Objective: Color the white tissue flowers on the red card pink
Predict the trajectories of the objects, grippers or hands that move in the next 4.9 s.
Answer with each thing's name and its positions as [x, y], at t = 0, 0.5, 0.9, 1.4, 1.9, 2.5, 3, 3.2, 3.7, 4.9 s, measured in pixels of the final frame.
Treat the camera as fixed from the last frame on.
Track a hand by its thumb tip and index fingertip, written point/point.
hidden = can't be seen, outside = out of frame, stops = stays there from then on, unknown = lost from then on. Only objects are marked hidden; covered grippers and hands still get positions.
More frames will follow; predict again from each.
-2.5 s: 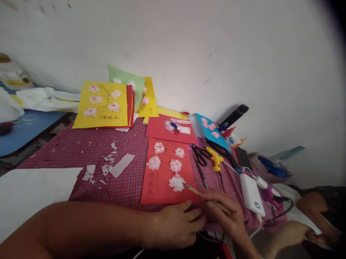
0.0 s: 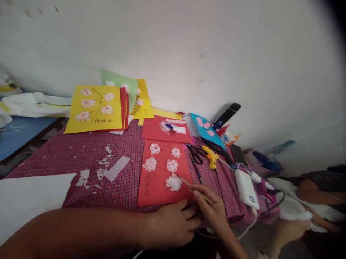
thin wooden paintbrush: [196, 191] [191, 188] [191, 189] [191, 190] [197, 191] [198, 194] [193, 196] [188, 193] [200, 195] [202, 205]
right hand: [194, 192]/[190, 189] [191, 191]/[186, 189] [191, 192]/[186, 189] [191, 193]/[186, 191] [196, 195]/[192, 192] [199, 197]/[195, 194] [194, 200]/[189, 196] [189, 198]/[183, 194] [200, 200]/[196, 196] [202, 208]/[197, 205]

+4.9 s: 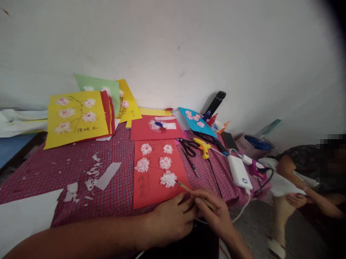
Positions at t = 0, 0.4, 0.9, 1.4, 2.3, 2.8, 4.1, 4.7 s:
thin wooden paintbrush: [196, 196] [198, 192] [195, 183] [195, 180] [192, 180] [175, 134] [189, 150] [190, 175]
left hand: [186, 229]/[190, 222] [186, 228]/[191, 220] [188, 227]/[191, 221] [188, 227]/[191, 221] [188, 228]/[190, 222] [191, 220]/[195, 217] [187, 229]/[189, 225] [188, 228]/[189, 224]
right hand: [197, 199]/[191, 197] [200, 196]/[195, 194] [201, 180]/[198, 182] [198, 176]/[196, 179] [194, 177]/[193, 181] [174, 133]/[174, 133] [193, 149]/[191, 149] [193, 171]/[192, 173]

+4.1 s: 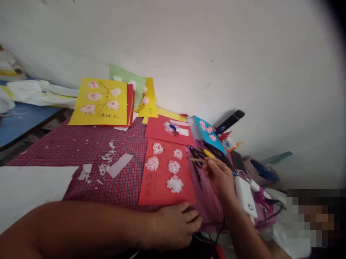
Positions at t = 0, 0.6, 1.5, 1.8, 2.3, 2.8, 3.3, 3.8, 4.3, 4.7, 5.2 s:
thin wooden paintbrush: [202, 160] [199, 186] [199, 187] [200, 187] [201, 186] [201, 184] [197, 149] [183, 137] stops
left hand: [185, 241]/[187, 237] [186, 241]/[187, 236] [187, 240]/[188, 236] [185, 241]/[187, 236] [185, 241]/[188, 236] [185, 241]/[188, 236] [189, 235]/[193, 232] [189, 227]/[199, 225] stops
right hand: [208, 161]/[205, 161] [203, 183]/[200, 185] [203, 182]/[200, 185] [204, 182]/[200, 184] [204, 182]/[201, 184] [206, 182]/[203, 183] [199, 149]/[197, 149] [182, 137]/[182, 137] stops

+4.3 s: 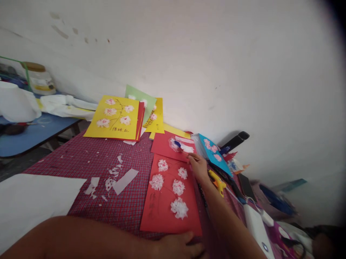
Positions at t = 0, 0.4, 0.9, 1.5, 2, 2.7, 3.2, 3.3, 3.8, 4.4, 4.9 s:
thin wooden paintbrush: [189, 154] [188, 153] [188, 154] [190, 157] [191, 157] [211, 210] [202, 229] [205, 232] [201, 234] [200, 229] [203, 231]
right hand: [188, 155]/[187, 155] [188, 155]/[187, 155] [188, 156]/[186, 155] [190, 158]/[189, 158] [192, 160]/[190, 159] [212, 215]/[209, 208] [203, 239]/[198, 229] [204, 238]/[200, 228] [202, 244]/[197, 235] [201, 238]/[195, 230] [205, 239]/[199, 232]

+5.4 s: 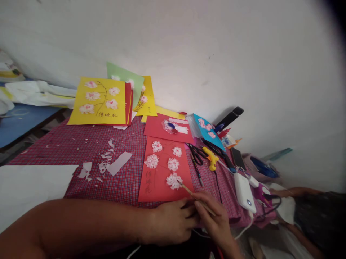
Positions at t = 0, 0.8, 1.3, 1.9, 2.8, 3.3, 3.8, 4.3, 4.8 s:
thin wooden paintbrush: [196, 197] [196, 200] [198, 197] [199, 198] [189, 193] [189, 192] [190, 189] [186, 135] [185, 134]
left hand: [185, 233]/[187, 231] [184, 234]/[187, 231] [184, 233]/[188, 230] [183, 233]/[187, 230] [184, 233]/[188, 229] [185, 234]/[188, 230] [184, 234]/[187, 231] [188, 223]/[196, 222] [188, 221]/[197, 222]
right hand: [197, 203]/[192, 199] [199, 206]/[193, 202] [199, 202]/[193, 198] [200, 203]/[195, 199] [190, 198]/[185, 195] [190, 196]/[184, 191] [193, 195]/[186, 189] [186, 136]/[185, 136] [185, 135]/[184, 136]

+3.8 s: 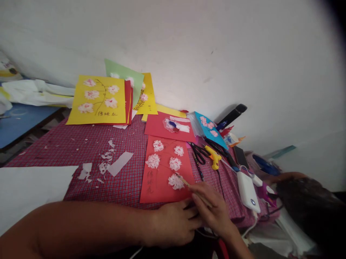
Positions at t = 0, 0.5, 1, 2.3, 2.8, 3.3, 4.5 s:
thin wooden paintbrush: [193, 189] [188, 133] [187, 132] [192, 189] [190, 192] [192, 192] [204, 203]
left hand: [187, 235]/[190, 232] [191, 223]/[199, 222] [191, 221]/[200, 222] [187, 234]/[191, 232] [189, 233]/[191, 231] [187, 234]/[191, 230] [187, 235]/[192, 229]
right hand: [196, 196]/[189, 190] [188, 134]/[187, 134] [187, 134]/[186, 134] [195, 196]/[189, 191] [194, 197]/[186, 191] [196, 199]/[188, 192] [205, 211]/[199, 202]

